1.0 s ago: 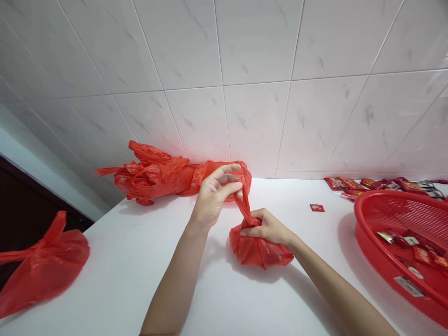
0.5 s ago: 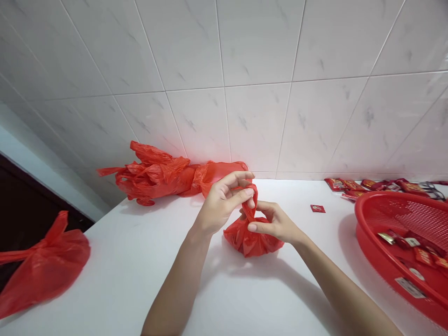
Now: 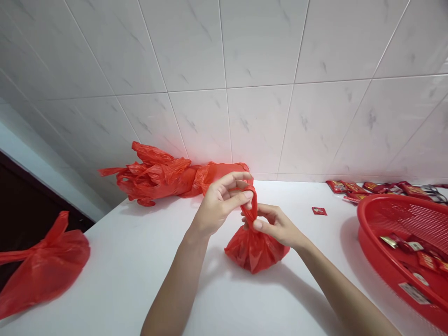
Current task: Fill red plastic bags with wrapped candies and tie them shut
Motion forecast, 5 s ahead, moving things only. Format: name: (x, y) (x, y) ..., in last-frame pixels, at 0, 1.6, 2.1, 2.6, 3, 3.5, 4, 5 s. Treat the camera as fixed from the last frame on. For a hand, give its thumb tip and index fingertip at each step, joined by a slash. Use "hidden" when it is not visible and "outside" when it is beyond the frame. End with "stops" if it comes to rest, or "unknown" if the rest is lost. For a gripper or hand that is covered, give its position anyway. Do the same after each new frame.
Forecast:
knotted red plastic bag of candies: (255, 245) hidden hidden (110, 229) (118, 225) stops
red plastic bag with loop handles: hidden hidden hidden hidden hidden hidden (212, 171) (284, 251)
right hand: (249, 224)/(249, 226) (302, 266)/(297, 268) (298, 271)/(294, 276) (297, 278)/(293, 283) (297, 275)/(293, 283) (298, 275)/(294, 283) (295, 272)/(294, 281) (299, 250)/(286, 236)

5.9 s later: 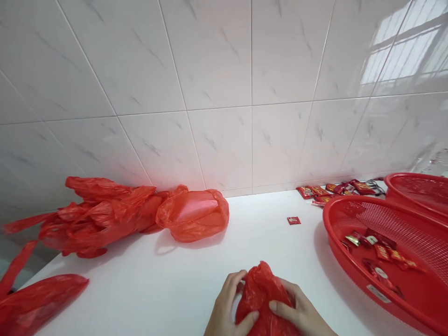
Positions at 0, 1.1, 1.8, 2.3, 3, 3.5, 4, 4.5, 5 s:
red plastic bag with loop handles: (262, 303) (246, 288) (258, 290) (261, 283) (264, 299) (266, 282) (254, 281) (253, 273) (243, 265)
left hand: (254, 310)/(250, 274) (217, 257)/(214, 278) (210, 260)/(209, 248) (217, 261)/(216, 251) (242, 297)/(247, 263) (224, 310)/(243, 282) (242, 272)/(252, 254) (236, 285)/(232, 247) (219, 306)/(231, 288)
right hand: (271, 300)/(259, 280) (282, 313)/(269, 296) (284, 300)/(270, 261) (296, 287)/(277, 260) (279, 264)/(272, 261) (288, 251)/(283, 251) (268, 270)/(257, 256) (281, 276)/(274, 245) (263, 305)/(256, 301)

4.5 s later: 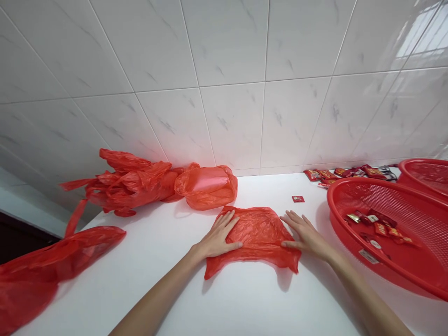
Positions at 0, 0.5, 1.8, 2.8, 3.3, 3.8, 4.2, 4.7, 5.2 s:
red plastic bag with loop handles: (256, 237) (248, 230) (261, 229) (264, 254) (259, 242) (259, 244) (258, 240) stops
left hand: (241, 244)/(239, 217) (228, 257)/(237, 246) (233, 207)/(243, 198) (233, 251)/(233, 264) (234, 258)/(229, 254) (240, 238)/(241, 244) (238, 247)/(234, 238) (241, 249)/(243, 236) (244, 240)/(242, 241)
right hand: (281, 241)/(277, 218) (264, 259)/(258, 257) (263, 246)/(265, 212) (283, 239)/(279, 253) (296, 247)/(273, 235) (278, 233)/(274, 238) (285, 245)/(271, 229) (275, 245)/(270, 231) (274, 242)/(270, 233)

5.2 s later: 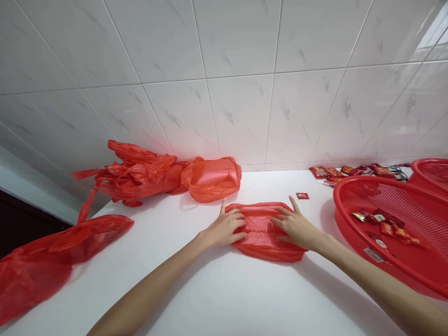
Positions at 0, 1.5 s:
left hand: (247, 234)/(245, 234) (245, 244)/(247, 230)
right hand: (277, 236)/(273, 227) (288, 243)/(281, 234)

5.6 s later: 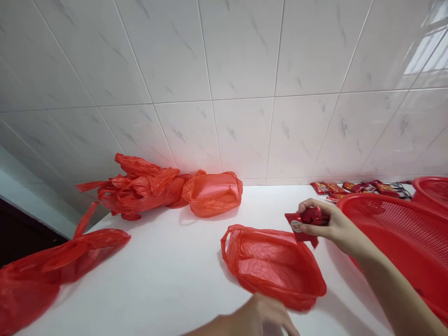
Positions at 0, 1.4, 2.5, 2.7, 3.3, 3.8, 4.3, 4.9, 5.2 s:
red plastic bag with loop handles: (273, 265) (273, 265) (273, 265) (273, 265) (272, 263) (273, 262) (267, 262) (266, 249) (260, 234)
handful of red wrapped candies: (307, 223) (278, 224) (270, 255) (269, 260) (263, 259) (263, 259) (263, 259) (249, 246) hidden
right hand: (296, 225)/(301, 217) (274, 235)/(261, 213) (266, 237)/(282, 246) (269, 229)/(283, 242) (331, 212)/(337, 221) (339, 243)/(342, 257) (377, 234)/(390, 251) (314, 250)/(293, 216) (312, 206)/(305, 192)

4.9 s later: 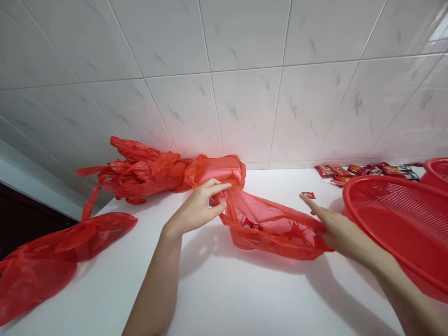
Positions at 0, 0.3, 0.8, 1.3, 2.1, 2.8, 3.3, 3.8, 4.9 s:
red plastic bag with loop handles: (273, 230) (270, 216) (259, 212) (264, 212) (265, 195) (262, 196) (271, 186) (257, 201) (270, 196)
left hand: (225, 201)/(234, 186) (210, 181)/(212, 167) (244, 194)/(250, 198) (272, 179)/(271, 185) (274, 157)/(274, 155) (229, 193)/(218, 177) (248, 189)/(241, 197) (240, 200)/(237, 195) (234, 162)/(231, 172)
right hand: (317, 230)/(297, 198) (320, 188)/(312, 174) (285, 172)/(289, 180) (281, 179)/(279, 173) (258, 186)/(260, 163) (285, 205)/(270, 184) (282, 193)/(280, 188) (282, 193)/(274, 191) (298, 164)/(297, 168)

